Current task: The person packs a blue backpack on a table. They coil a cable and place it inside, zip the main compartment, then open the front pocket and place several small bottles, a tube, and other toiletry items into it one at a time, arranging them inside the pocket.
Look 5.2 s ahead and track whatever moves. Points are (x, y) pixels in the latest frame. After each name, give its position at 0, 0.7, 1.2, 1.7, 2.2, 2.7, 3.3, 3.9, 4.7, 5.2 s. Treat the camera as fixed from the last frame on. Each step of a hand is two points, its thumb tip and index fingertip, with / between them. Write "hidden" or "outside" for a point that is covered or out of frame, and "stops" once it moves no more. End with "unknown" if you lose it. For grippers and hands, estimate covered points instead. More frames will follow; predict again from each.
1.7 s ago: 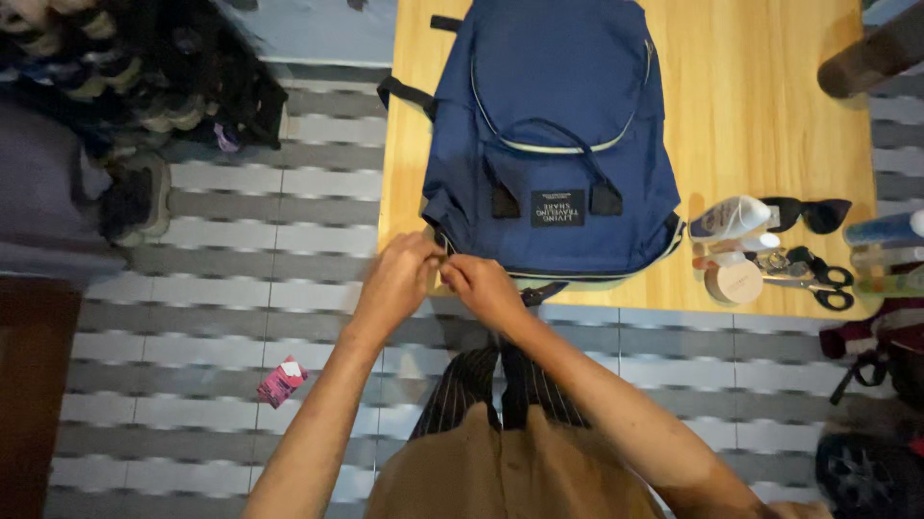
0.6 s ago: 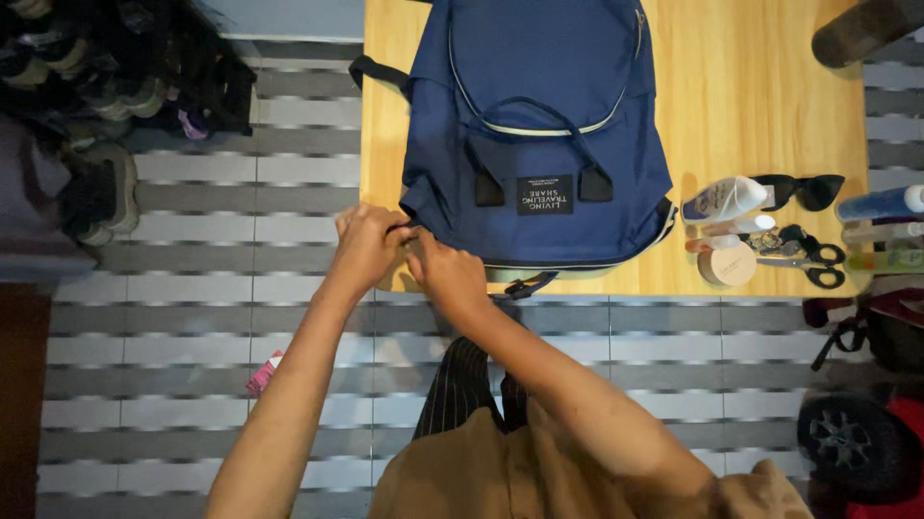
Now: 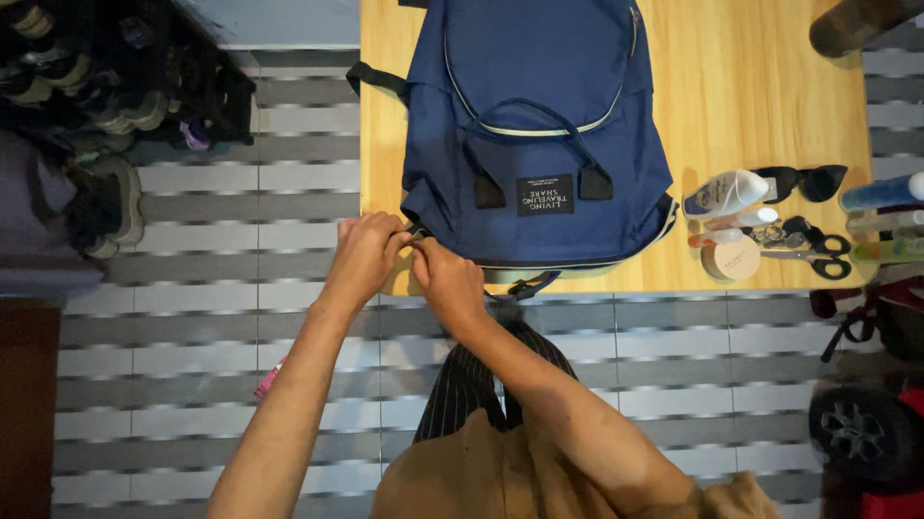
left hand: (406, 235)/(400, 238) (391, 214)/(388, 218) (390, 216)/(386, 210) (424, 242)/(441, 228) (424, 249)/(440, 231) (433, 253)/(441, 231) (436, 251)/(441, 235) (429, 256)/(442, 241) (431, 259)/(442, 243) (430, 251)/(441, 235)
right hand: (414, 253)/(421, 249) (446, 277)/(452, 273) (532, 285)/(537, 278) (442, 271)/(439, 257) (444, 273)/(441, 264) (445, 269)/(443, 259) (445, 259)/(446, 252) (461, 270)/(465, 267) (440, 271)/(453, 272) (517, 282)/(526, 284)

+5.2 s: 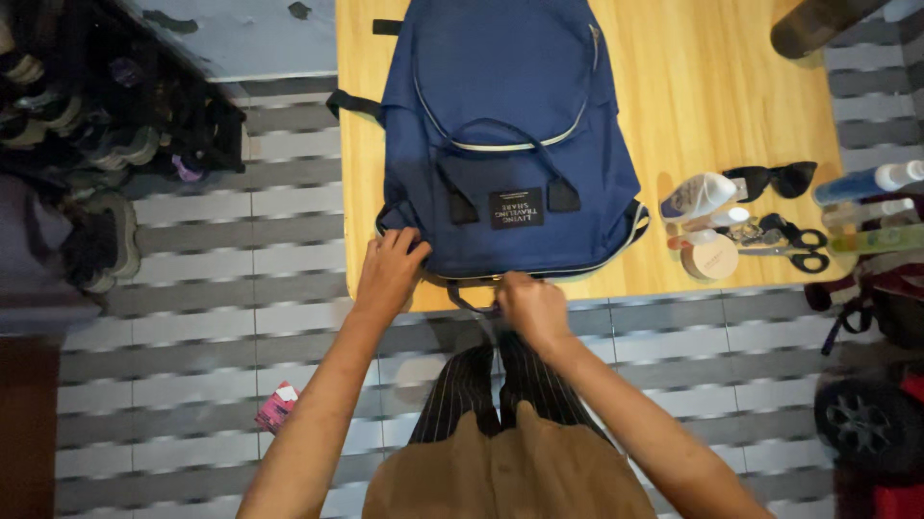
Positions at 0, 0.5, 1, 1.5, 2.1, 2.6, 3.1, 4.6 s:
blue backpack: (507, 134) (505, 133) (484, 141) (491, 142) (494, 140) (492, 140) (493, 140) (482, 150)
left hand: (416, 265)/(426, 249) (421, 277)/(425, 246) (576, 274)/(588, 244) (574, 269)/(581, 244) (574, 267)/(581, 244) (580, 241)/(588, 213) (579, 214)/(594, 177) (576, 181)/(564, 161)
right hand: (504, 290)/(513, 291) (598, 271)/(608, 275) (586, 278)/(598, 280) (651, 235)/(663, 239) (676, 243)/(686, 247) (642, 232)/(652, 211) (612, 231)/(622, 197) (610, 169)/(608, 139)

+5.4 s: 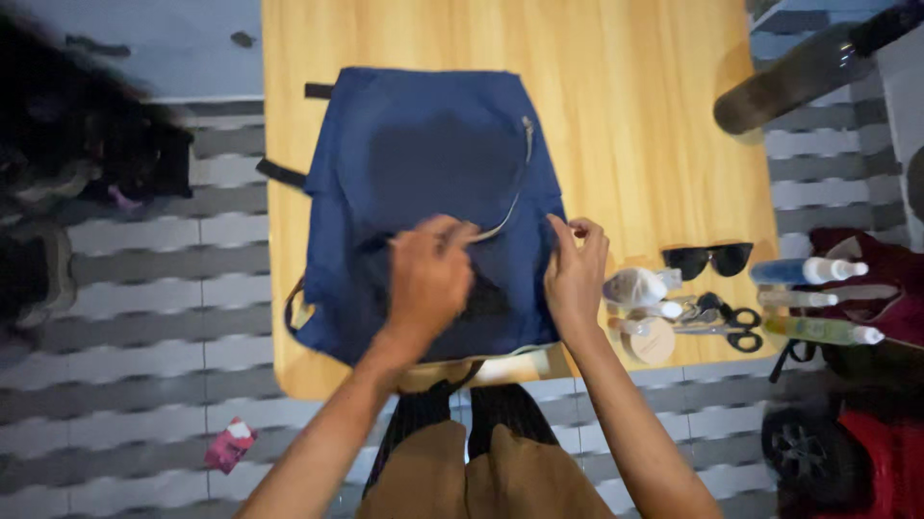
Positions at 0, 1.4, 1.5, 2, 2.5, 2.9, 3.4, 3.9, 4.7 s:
left hand: (461, 262)/(465, 230) (362, 292)/(373, 247) (356, 299)/(378, 272) (409, 372)/(411, 339) (433, 374)/(440, 347) (430, 341)/(433, 314) (358, 206)/(307, 172) (372, 127)/(336, 86) (431, 208)/(426, 178)
right hand: (556, 248)/(551, 216) (502, 279)/(505, 249) (508, 298)/(517, 281) (515, 391)/(492, 364) (482, 396)/(464, 379) (490, 385)/(485, 360) (532, 213)/(562, 189) (523, 101)/(520, 110) (532, 155)/(535, 137)

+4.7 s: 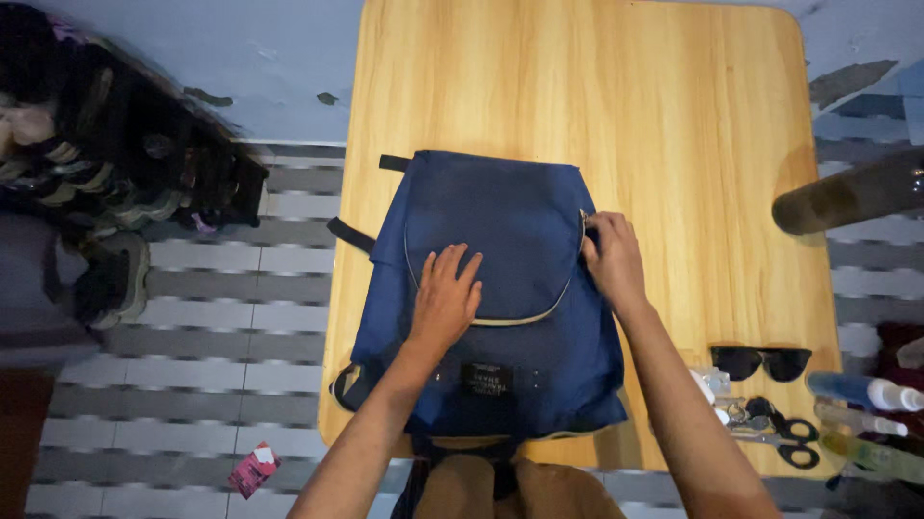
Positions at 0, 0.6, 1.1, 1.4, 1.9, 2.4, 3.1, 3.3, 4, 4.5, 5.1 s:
left hand: (478, 283)/(477, 253) (469, 297)/(467, 268) (454, 301)/(452, 277) (436, 304)/(432, 277) (419, 312)/(417, 288) (418, 309)/(408, 280) (416, 307)/(409, 289) (419, 311)/(410, 292) (411, 308)/(409, 291) (422, 302)/(424, 282) (569, 360)/(583, 347)
right hand: (585, 239)/(590, 222) (575, 308)/(579, 299) (547, 347)/(548, 334) (493, 355)/(495, 333) (428, 310)/(436, 301) (430, 300)/(429, 291) (412, 274)/(419, 255) (412, 279)/(419, 277) (434, 210)/(438, 188) (524, 317)/(526, 299) (660, 395)/(663, 384)

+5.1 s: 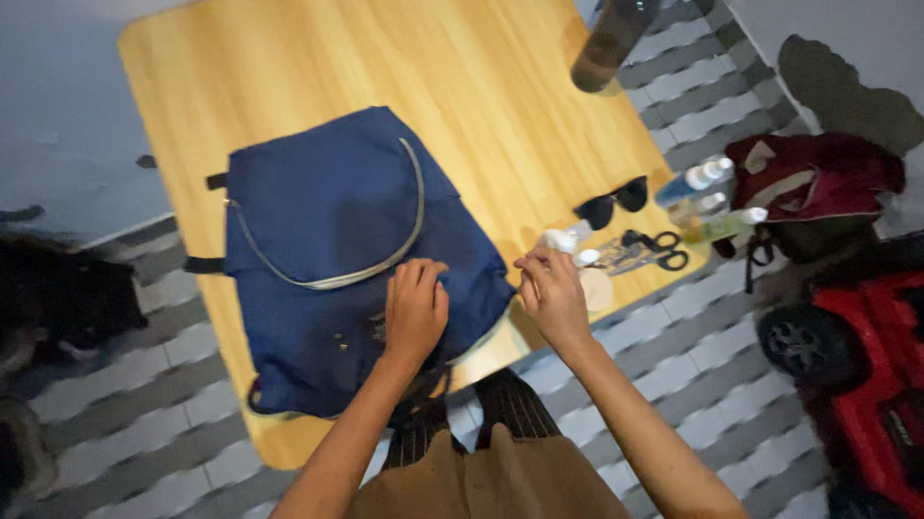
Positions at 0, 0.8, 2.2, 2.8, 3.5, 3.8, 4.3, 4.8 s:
white lotion bottle with blue label: (557, 244) (559, 247) (562, 238) (502, 279) (421, 303) (415, 305) (408, 304) (463, 242)
left hand: (440, 287)/(443, 269) (557, 273)/(558, 256) (562, 277)/(540, 240) (513, 297)/(484, 264) (429, 321)/(393, 291) (421, 325)/(389, 291) (412, 321)/(389, 281) (405, 275)/(390, 246)
right hand: (525, 276)/(521, 265) (567, 260)/(568, 227) (580, 217)/(581, 200) (525, 231)/(510, 249) (410, 295)/(417, 272) (406, 294)/(415, 276) (391, 293)/(395, 270) (494, 224)/(491, 228)

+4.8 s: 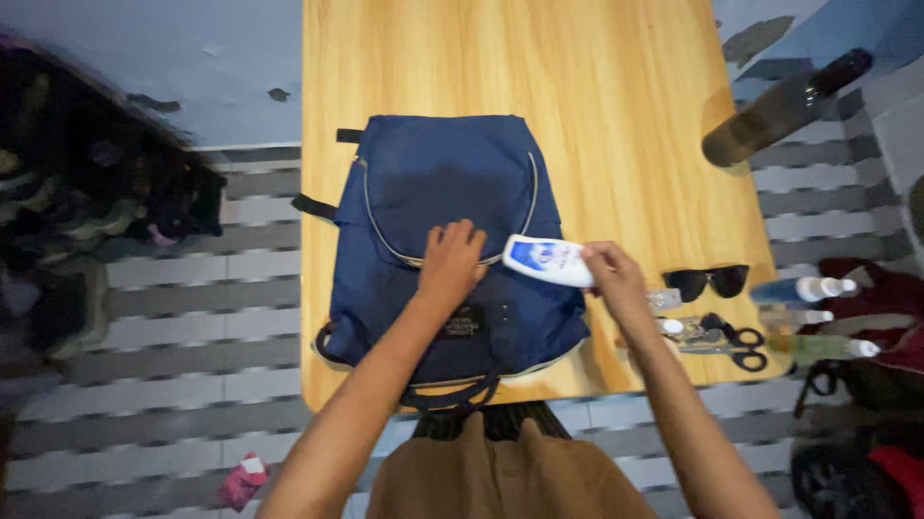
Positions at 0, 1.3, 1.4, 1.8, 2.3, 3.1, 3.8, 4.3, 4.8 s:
white lotion bottle with blue label: (549, 261) (547, 227) (543, 226) (532, 229) (515, 215) (500, 212) (501, 207) hidden hidden
left hand: (484, 270)/(483, 239) (507, 216)/(509, 177) (504, 213)/(508, 182) (513, 177)/(518, 160) (507, 163)/(526, 150) (496, 180)/(505, 161) (475, 207)/(487, 173) (444, 288)/(452, 262) (541, 302)/(553, 286)
right hand: (587, 256)/(581, 258) (564, 246)/(553, 236) (556, 248)/(549, 235) (535, 255)/(535, 238) (518, 239)/(520, 225) (498, 240)/(503, 210) (511, 233)/(527, 202) (518, 256)/(526, 242) (591, 275)/(590, 262)

